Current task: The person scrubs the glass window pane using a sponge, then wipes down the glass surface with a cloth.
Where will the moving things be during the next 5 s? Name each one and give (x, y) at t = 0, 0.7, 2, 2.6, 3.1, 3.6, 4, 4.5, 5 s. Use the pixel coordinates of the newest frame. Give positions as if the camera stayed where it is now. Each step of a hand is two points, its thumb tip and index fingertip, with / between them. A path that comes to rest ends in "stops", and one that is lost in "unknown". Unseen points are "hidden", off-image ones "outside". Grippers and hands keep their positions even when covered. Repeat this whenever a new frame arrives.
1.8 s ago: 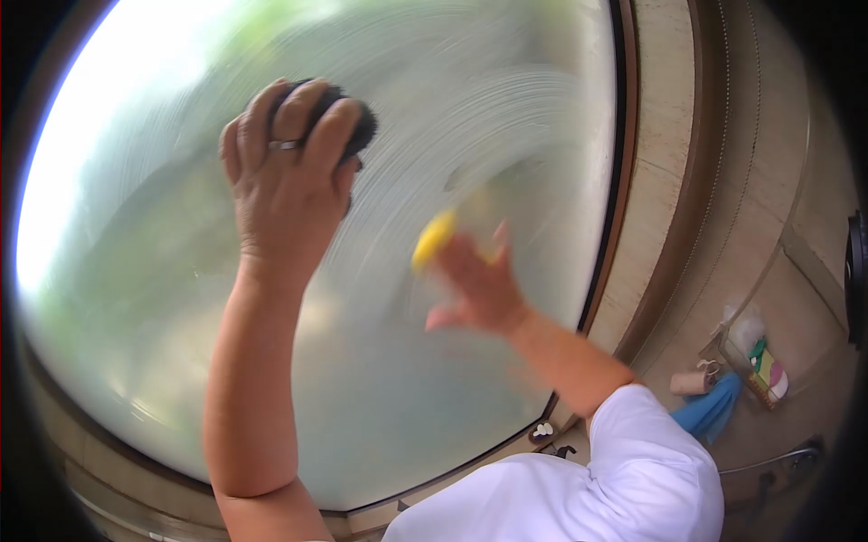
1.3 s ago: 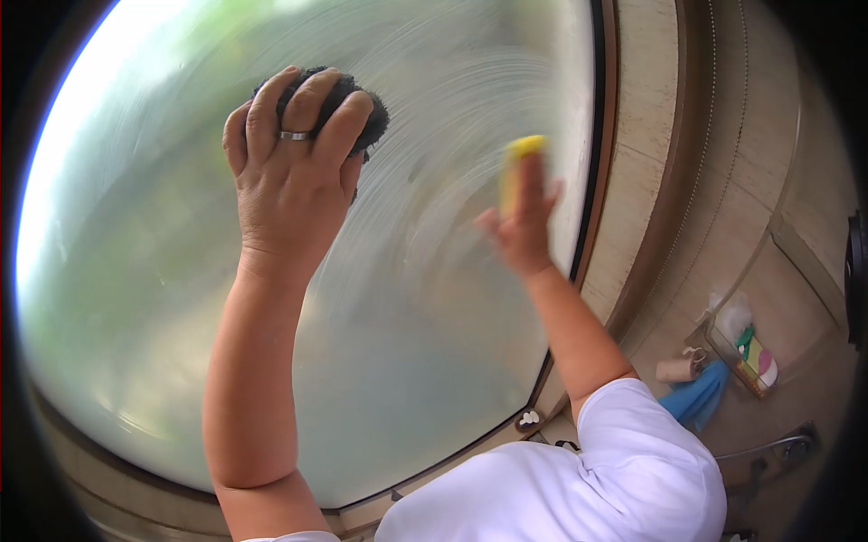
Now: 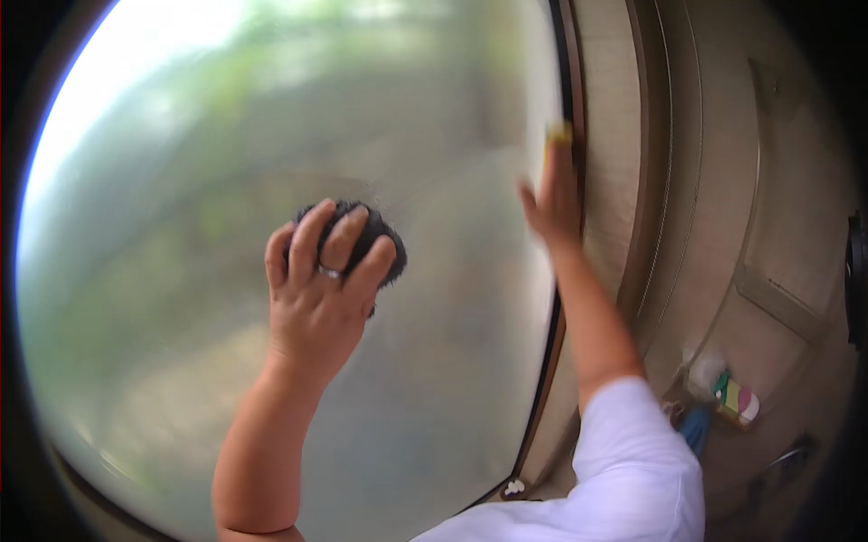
yellow sponge: (557, 149) hidden hidden hidden (76, 454) hidden hidden hidden (89, 400)
dark grey cloth: (361, 247) (351, 256) (97, 437) (106, 436) (146, 490) (144, 509) (157, 522) (201, 541) (209, 539)
left hand: (362, 280)/(384, 248) (358, 277)/(383, 264) (80, 419)/(73, 411) (118, 445)/(102, 434) (140, 483)/(122, 476) (126, 500)/(124, 497) (139, 513)/(139, 509) (178, 535)/(184, 532) (186, 534)/(193, 530)
right hand: (515, 183)/(557, 140) outside unknown

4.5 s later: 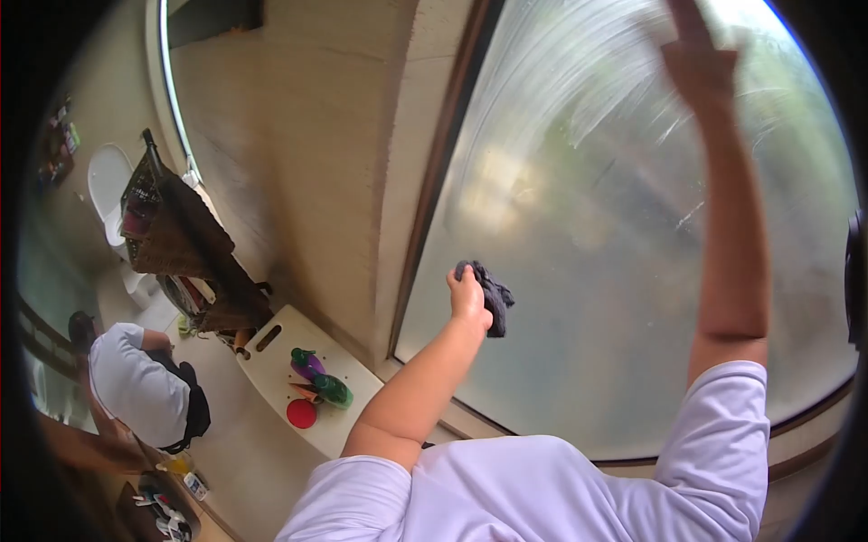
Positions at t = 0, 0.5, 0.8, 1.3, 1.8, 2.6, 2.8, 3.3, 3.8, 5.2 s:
yellow sponge: (692, 27) (661, 145) (691, 170) (803, 198) (834, 270) (775, 312) (622, 387) (656, 398) (734, 391) (748, 435)
dark grey cloth: (488, 297) (510, 309) (519, 307) (549, 317) (587, 328) (658, 331) (668, 331) (681, 353) (695, 370) (709, 369)
left hand: (469, 267)/(465, 267) (492, 281)/(490, 281) (502, 279)/(501, 276) (536, 285)/(531, 284) (589, 305)/(568, 294) (651, 336)/(671, 327) (649, 333)/(682, 336) (667, 356)/(691, 363) (684, 373)/(703, 383) (696, 369)/(719, 377)
right hand: (655, 31)/outside (648, 179)/(649, 146) (640, 197)/(677, 158) (758, 198)/(800, 185) (815, 264)/(831, 265) (716, 316)/(755, 304) (591, 406)/(610, 382) (615, 406)/(649, 389) (703, 378)/(731, 374) (750, 426)/(750, 433)

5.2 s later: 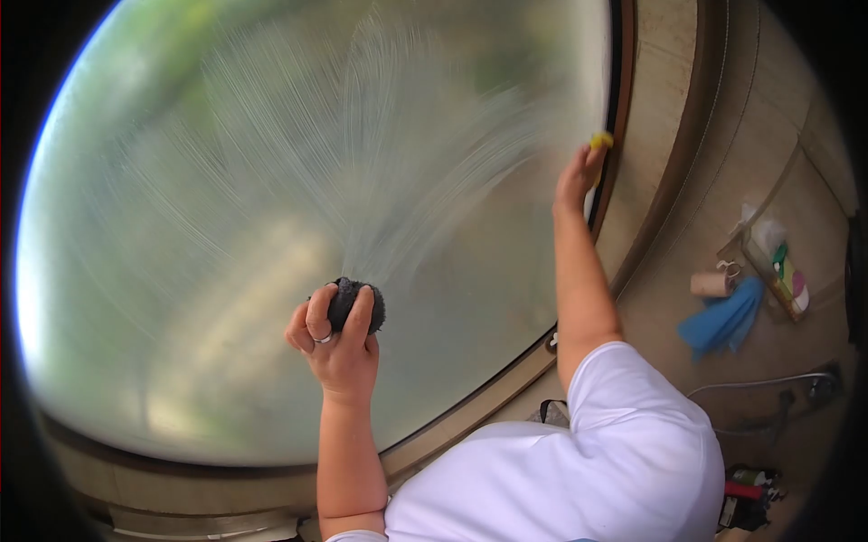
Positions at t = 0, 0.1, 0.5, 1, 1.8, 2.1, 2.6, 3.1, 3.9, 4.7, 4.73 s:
yellow sponge: (599, 149) (543, 183) (569, 170) (582, 162) outside (302, 212) (253, 314) (77, 362) hidden (498, 146) (508, 177)
dark grey cloth: (353, 308) (352, 306) (350, 307) (355, 307) (365, 326) (357, 337) (297, 401) (239, 428) (194, 493) (190, 499) (188, 498)
left hand: (351, 323)/(369, 294) (350, 323)/(369, 295) (348, 323)/(365, 299) (353, 311)/(374, 290) (361, 343)/(393, 308) (355, 352)/(379, 314) (305, 396)/(294, 390) (259, 442)/(229, 427) (209, 496)/(186, 491) (201, 504)/(178, 493) (199, 502)/(176, 492)
right hand: (583, 145)/(601, 140) (507, 200)/(542, 181) (544, 171)/(572, 159) (557, 171)/(585, 158) (520, 22)/outside (321, 261)/(267, 191) (304, 351)/(236, 363) (121, 419)/(80, 400) unknown

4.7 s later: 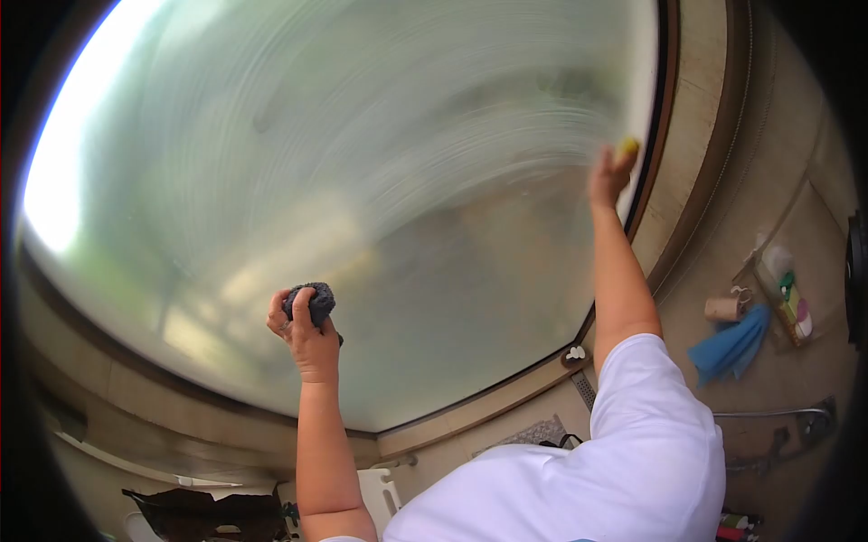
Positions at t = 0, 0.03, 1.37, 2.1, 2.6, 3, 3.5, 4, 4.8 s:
yellow sponge: (627, 150) (628, 168) (399, 306) (441, 365) (382, 334) (403, 325) (429, 313) (457, 359) (439, 307)
dark grey cloth: (312, 304) (312, 301) (323, 301) (354, 359) (351, 375) (365, 367) (382, 356) (398, 351) (403, 350)
left hand: (314, 316)/(310, 290) (314, 312)/(310, 287) (325, 308)/(324, 281) (356, 355)/(354, 352) (350, 370)/(344, 371) unknown
right hand: (601, 143)/(632, 140) (593, 152)/(626, 151) (406, 342)/(384, 302) (449, 385)/(428, 371) (387, 369)/(367, 347) unknown

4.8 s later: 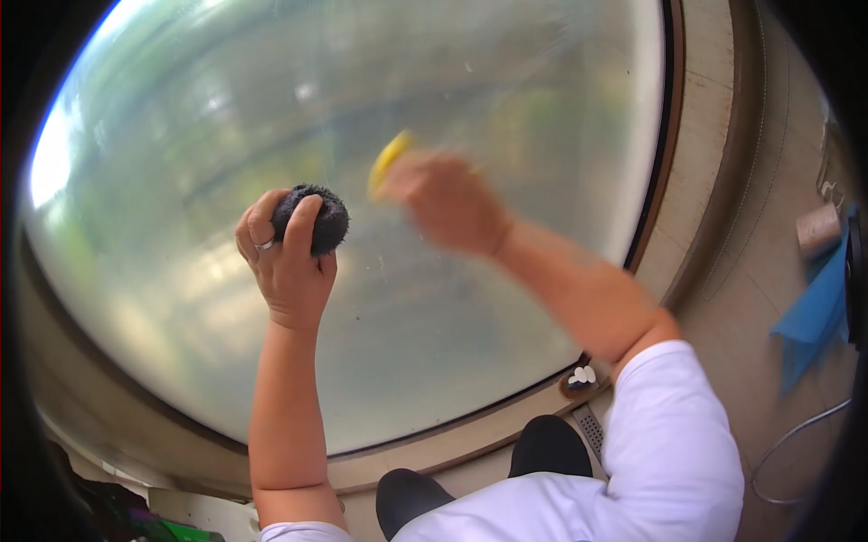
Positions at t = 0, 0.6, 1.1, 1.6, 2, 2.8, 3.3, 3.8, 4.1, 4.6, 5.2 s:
yellow sponge: (404, 165) (553, 133) (515, 203) (595, 204) (586, 197) (578, 204) (586, 215) (518, 261) (531, 259) (546, 259) (545, 224)
dark grey cloth: (311, 221) (347, 207) (390, 197) (397, 197) (391, 190) (383, 207) (381, 215) (368, 218) (356, 223) (375, 218) (357, 260)
left hand: (316, 227)/(320, 200) (348, 211)/(353, 179) (380, 213)/(409, 179) (388, 205)/(412, 176) (383, 202)/(409, 175) (371, 218)/(395, 189) (370, 228)/(392, 200) (357, 227)/(382, 200) (350, 231)/(368, 204) (371, 226)/(394, 202) (347, 265)/(364, 252)
right hand: (413, 197)/(398, 185) (556, 161)/(553, 133) (522, 235)/(512, 208) (566, 227)/(563, 201) (606, 198)/(608, 171) (576, 216)/(571, 186) (584, 215)/(592, 188) (576, 240)/(579, 215) (555, 253)/(555, 230) (563, 253)/(561, 233) (521, 240)/(517, 217)

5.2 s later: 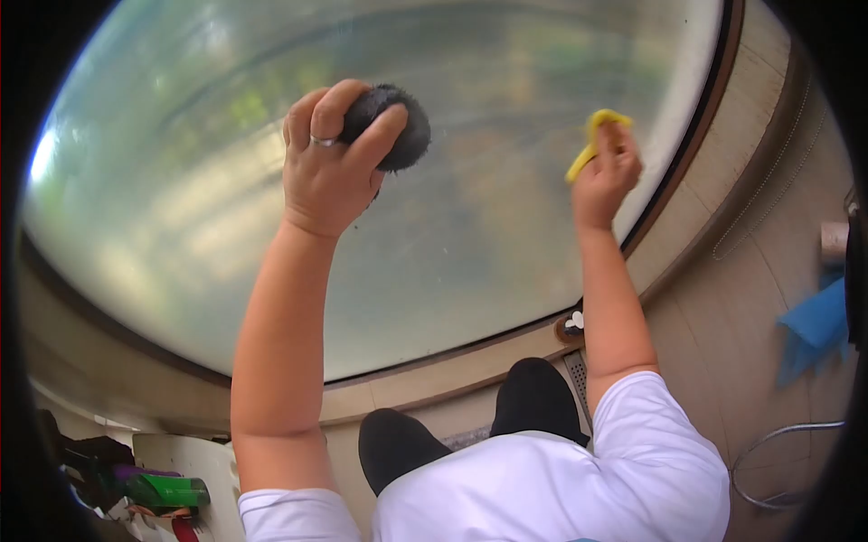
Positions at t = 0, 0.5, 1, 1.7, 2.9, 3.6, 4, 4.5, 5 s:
yellow sponge: (598, 141) (405, 190) (482, 106) (614, 15) outside (715, 68) (613, 238) (656, 203) (540, 175)
dark grey cloth: (385, 129) (376, 120) (374, 114) (413, 81) (450, 60) (523, 63) (457, 134) (549, 141) (435, 147)
left hand: (368, 138)/(401, 113) (363, 134)/(388, 107) (367, 124)/(395, 93) (400, 92)/(432, 54) (423, 76)/(472, 38) (498, 75)/(555, 54) (450, 134)/(485, 122) (537, 142)/(573, 137) (428, 149)/(459, 139)
right hand: (567, 153)/(570, 126) (433, 198)/(408, 180) (511, 132)/(478, 110) (649, 16)/outside unknown

